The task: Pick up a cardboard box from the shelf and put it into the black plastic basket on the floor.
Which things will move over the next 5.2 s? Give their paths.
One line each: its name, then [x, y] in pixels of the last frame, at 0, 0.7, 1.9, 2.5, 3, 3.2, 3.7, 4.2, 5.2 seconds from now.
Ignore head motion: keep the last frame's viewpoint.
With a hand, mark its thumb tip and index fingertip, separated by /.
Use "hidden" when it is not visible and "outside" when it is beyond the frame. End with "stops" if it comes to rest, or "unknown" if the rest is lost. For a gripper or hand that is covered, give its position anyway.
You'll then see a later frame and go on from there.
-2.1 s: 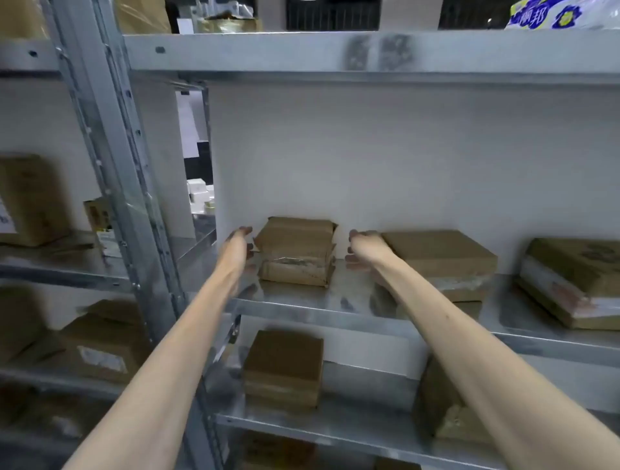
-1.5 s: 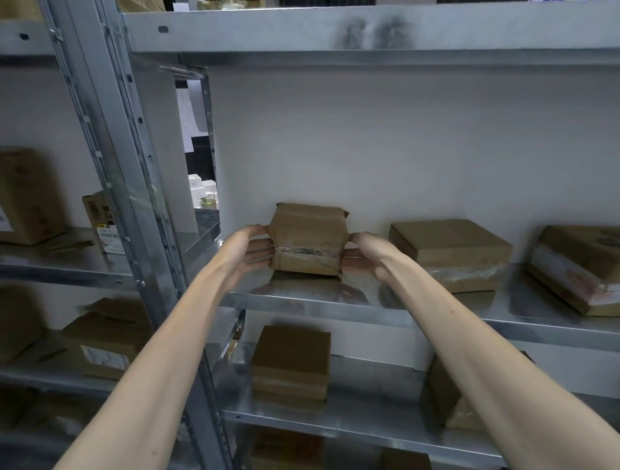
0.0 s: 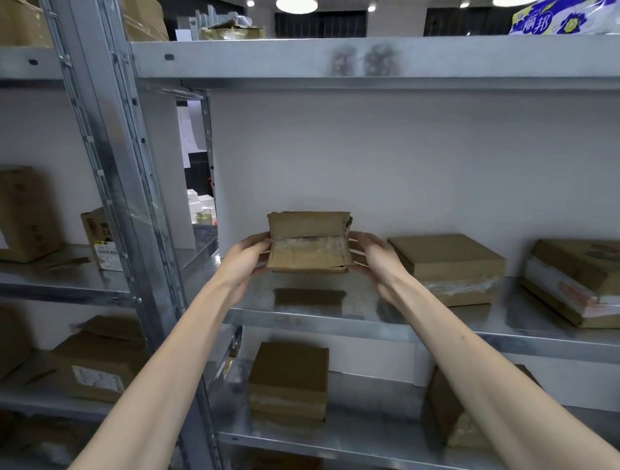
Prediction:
worn cardboard box with 7786 label: [309, 241] [308, 241] [287, 260] stops
cardboard box with QR code label: [449, 268] [449, 268] [449, 268] [449, 268] [449, 270] [448, 264] [449, 253] [454, 249] [448, 249]
left hand: [268, 240]/[275, 233] [268, 240]/[276, 231] [286, 200]/[285, 185] [387, 232]/[385, 217] [387, 263]/[401, 252] [386, 263]/[399, 244] [393, 246]/[405, 232] [397, 234]/[404, 232] [394, 241]/[391, 231]
right hand: [359, 235]/[345, 236] [355, 237]/[341, 233] [395, 212]/[388, 200] [503, 230]/[488, 224] [495, 253]/[484, 263] [493, 253]/[479, 254] [503, 260]/[493, 244] [509, 255]/[499, 243] [512, 248]/[499, 236]

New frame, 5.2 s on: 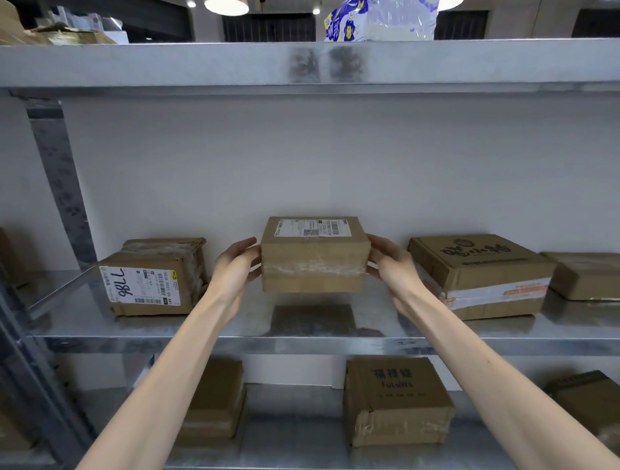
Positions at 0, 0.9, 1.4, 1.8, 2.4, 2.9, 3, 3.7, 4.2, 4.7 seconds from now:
cardboard box with QR code label: [315, 254] [306, 257] [297, 271] [292, 272] stops
printed cardboard box with white and orange tape: [481, 276] [481, 276] [481, 276] [481, 276] [481, 276] [481, 276] [481, 276] [481, 276] [485, 278] [502, 258]
left hand: [256, 251]/[259, 239] [254, 259]/[259, 238] [248, 282]/[252, 266] [251, 268]/[243, 249] [326, 253]/[318, 215] [399, 254]/[390, 215] [410, 253]/[398, 216] [423, 259]/[417, 248] [433, 270]/[429, 267] [445, 259]/[445, 253]
right hand: [371, 250]/[362, 238] [363, 256]/[354, 236] [354, 274]/[344, 254] [362, 267]/[352, 249] [416, 246]/[421, 214] [505, 250]/[502, 224] [522, 246]/[516, 220] [566, 244]/[539, 240] [548, 264]/[522, 264] [558, 259]/[543, 251]

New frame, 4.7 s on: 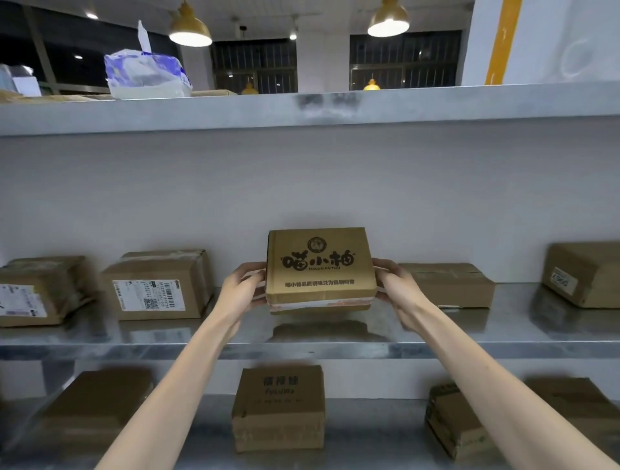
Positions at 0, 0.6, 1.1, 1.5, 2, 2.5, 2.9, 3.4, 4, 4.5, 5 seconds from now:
printed cardboard box with white and orange tape: [320, 269] [318, 274] [320, 265] [316, 266] [317, 263] [312, 255] [316, 254] [374, 245] outside hidden hidden
left hand: [262, 272]/[269, 266] [260, 274]/[271, 264] [258, 260]/[265, 262] [260, 259]/[266, 255] [258, 255]/[263, 245] [254, 255]/[262, 242] [258, 256]/[266, 240] [309, 243]/[319, 226] [580, 281]/[598, 264] unknown
right hand: [375, 269]/[367, 262] [374, 266]/[362, 254] [372, 250]/[367, 250] [368, 252]/[359, 251] [374, 264]/[363, 250] [363, 251]/[357, 241] [369, 255]/[363, 241] [444, 253]/[441, 237] outside unknown

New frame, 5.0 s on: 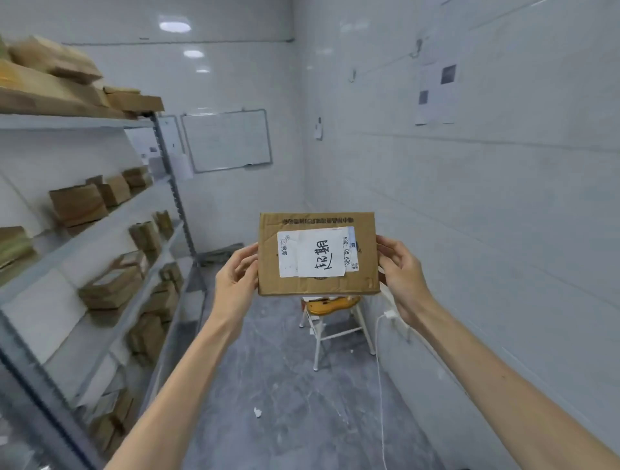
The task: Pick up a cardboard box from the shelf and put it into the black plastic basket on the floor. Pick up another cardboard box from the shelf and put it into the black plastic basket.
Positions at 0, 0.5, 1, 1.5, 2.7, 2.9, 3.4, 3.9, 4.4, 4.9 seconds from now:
printed cardboard box with white and orange tape: [318, 254] [409, 264] [497, 361] [530, 453] outside outside outside outside outside outside
left hand: [261, 259]/[265, 246] [368, 250]/[375, 242] [458, 325]/[475, 322] [503, 396]/[516, 408] outside outside outside outside [483, 469]/[500, 457] [462, 351]/[465, 323]
right hand: [376, 254]/[371, 238] [467, 285]/[465, 276] [553, 419]/[561, 404] outside outside outside outside outside outside [484, 367]/[519, 361]

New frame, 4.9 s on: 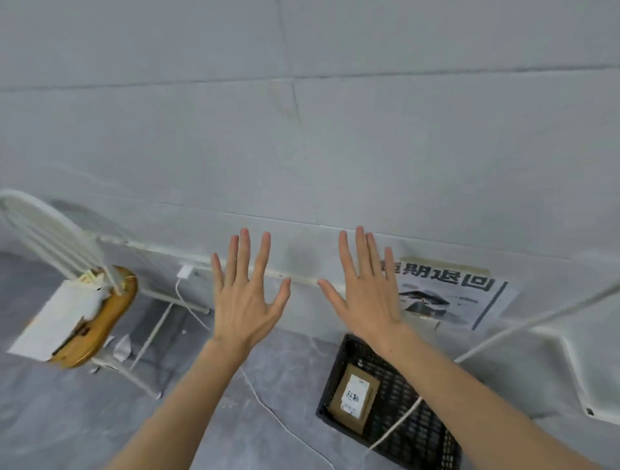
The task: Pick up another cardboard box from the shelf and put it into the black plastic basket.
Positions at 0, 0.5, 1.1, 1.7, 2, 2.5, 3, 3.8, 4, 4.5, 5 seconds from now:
left hand: [286, 279]/[262, 236] outside unknown
right hand: [323, 277]/[348, 233] outside unknown

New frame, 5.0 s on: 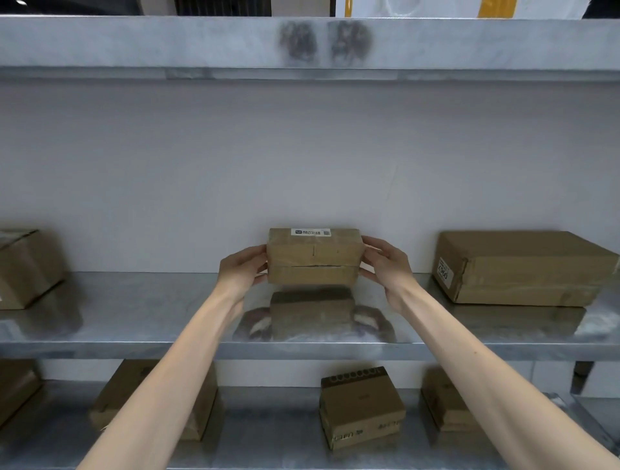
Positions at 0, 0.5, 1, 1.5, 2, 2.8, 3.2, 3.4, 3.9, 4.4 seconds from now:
small flat cardboard box: [315, 256] [313, 255] [317, 256] [312, 255] [300, 262] [284, 268] stops
left hand: [265, 253]/[272, 248] [260, 254]/[269, 251] [261, 253]/[270, 248] [260, 259]/[268, 242] [248, 274]/[253, 255] [320, 224]/[320, 199] [440, 235]/[427, 205] [474, 239]/[458, 211] [457, 249]/[454, 244] [448, 259]/[459, 248]
right hand: [365, 249]/[359, 238] [366, 255]/[360, 243] [369, 256]/[359, 244] [365, 262]/[354, 238] [357, 266]/[348, 249] [435, 229]/[436, 211] [546, 237]/[542, 210] [599, 234]/[587, 213] outside/[596, 255] [619, 256]/[592, 257]

